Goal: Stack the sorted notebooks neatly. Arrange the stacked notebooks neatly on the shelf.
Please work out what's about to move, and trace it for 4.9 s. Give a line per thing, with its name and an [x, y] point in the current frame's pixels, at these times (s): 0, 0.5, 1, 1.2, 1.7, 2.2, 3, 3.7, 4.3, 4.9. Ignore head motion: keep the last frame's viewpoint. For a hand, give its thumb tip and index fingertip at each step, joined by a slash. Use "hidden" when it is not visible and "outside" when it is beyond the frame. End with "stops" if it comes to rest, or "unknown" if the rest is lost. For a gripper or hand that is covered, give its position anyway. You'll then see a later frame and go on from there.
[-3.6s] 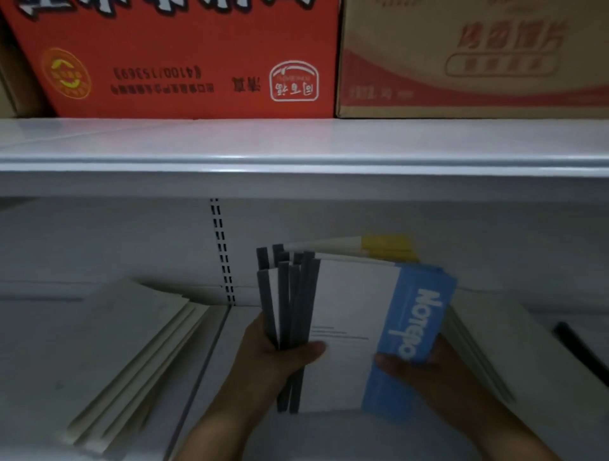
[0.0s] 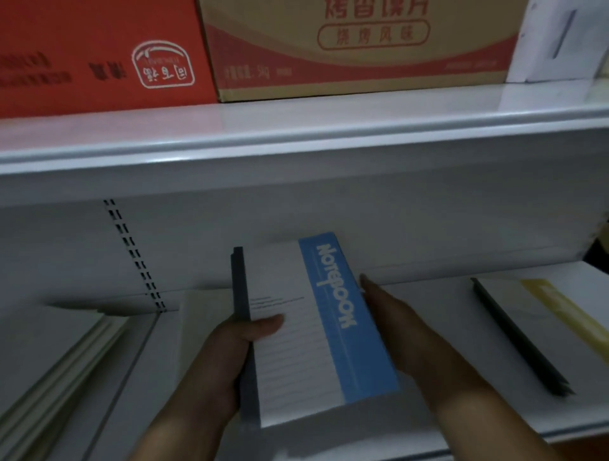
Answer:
stack of blue-striped notebooks: [309, 328] [401, 331] [329, 306] stops
stack of cream patterned notebooks: [43, 371] [43, 371] [43, 371] [43, 371] [15, 384] [50, 375] [42, 356] [7, 366] [42, 352] [37, 365]
stack of cream patterned notebooks: [205, 328] [205, 328] [205, 328] [205, 328] [205, 328] [205, 328] [205, 328] [205, 328] [205, 328] [169, 352]
left hand: [292, 323]/[299, 312] [336, 309]/[331, 292] [78, 329]/[61, 320] outside outside outside/[6, 351] outside/[11, 351] outside outside/[3, 357] outside/[18, 365]
right hand: [353, 284]/[332, 308] [419, 324]/[416, 328] [156, 339]/[162, 355] [37, 409]/[72, 377] outside/[53, 341] [30, 356]/[61, 337] outside/[53, 322] outside/[15, 327] [11, 359]/[76, 336] [183, 290]/[198, 306]

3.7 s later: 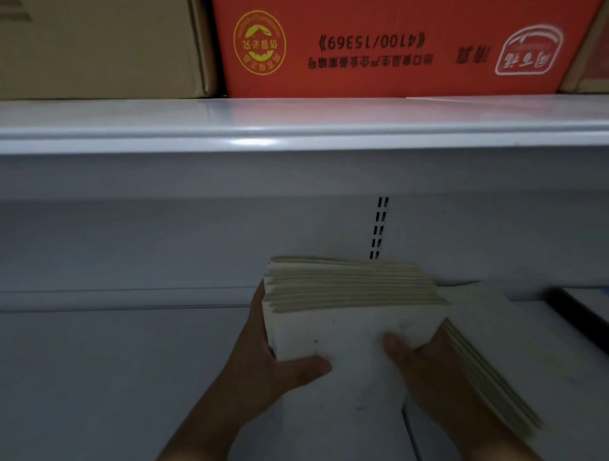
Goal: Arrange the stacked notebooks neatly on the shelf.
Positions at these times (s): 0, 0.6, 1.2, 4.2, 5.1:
stack of blue-striped notebooks: [588, 312] [588, 312] [588, 312] [524, 350] [542, 349]
stack of cream patterned notebooks: [347, 347] [328, 335] [326, 348] [335, 338] [335, 338]
stack of cream patterned notebooks: [519, 352] [519, 352] [505, 351] [445, 344] [445, 344]
left hand: [333, 380]/[292, 282] [314, 403]/[307, 336] [313, 363]/[305, 345] outside outside
right hand: [385, 342]/[392, 309] [359, 341]/[350, 323] [481, 286]/[482, 304] [586, 341]/[564, 322] outside

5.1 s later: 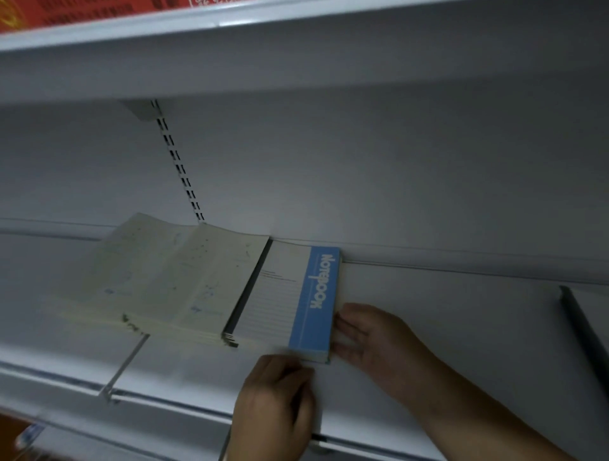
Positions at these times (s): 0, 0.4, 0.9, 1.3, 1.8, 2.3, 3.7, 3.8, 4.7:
stack of yellow-striped notebooks: [592, 328] [592, 328] [592, 328] [592, 328] [592, 328] [592, 328] [387, 306] [387, 306] [369, 327]
left hand: [306, 387]/[315, 376] [289, 379]/[299, 368] [282, 386]/[292, 373] [281, 401]/[280, 368] [266, 396]/[257, 367] [331, 407]/[342, 378] unknown
right hand: [336, 313]/[336, 307] [334, 326]/[337, 326] [324, 363]/[330, 316] [315, 358]/[327, 307] [303, 348]/[321, 296] [336, 329]/[335, 305] [413, 333]/[397, 301] [424, 327]/[410, 309] [404, 342]/[415, 306]

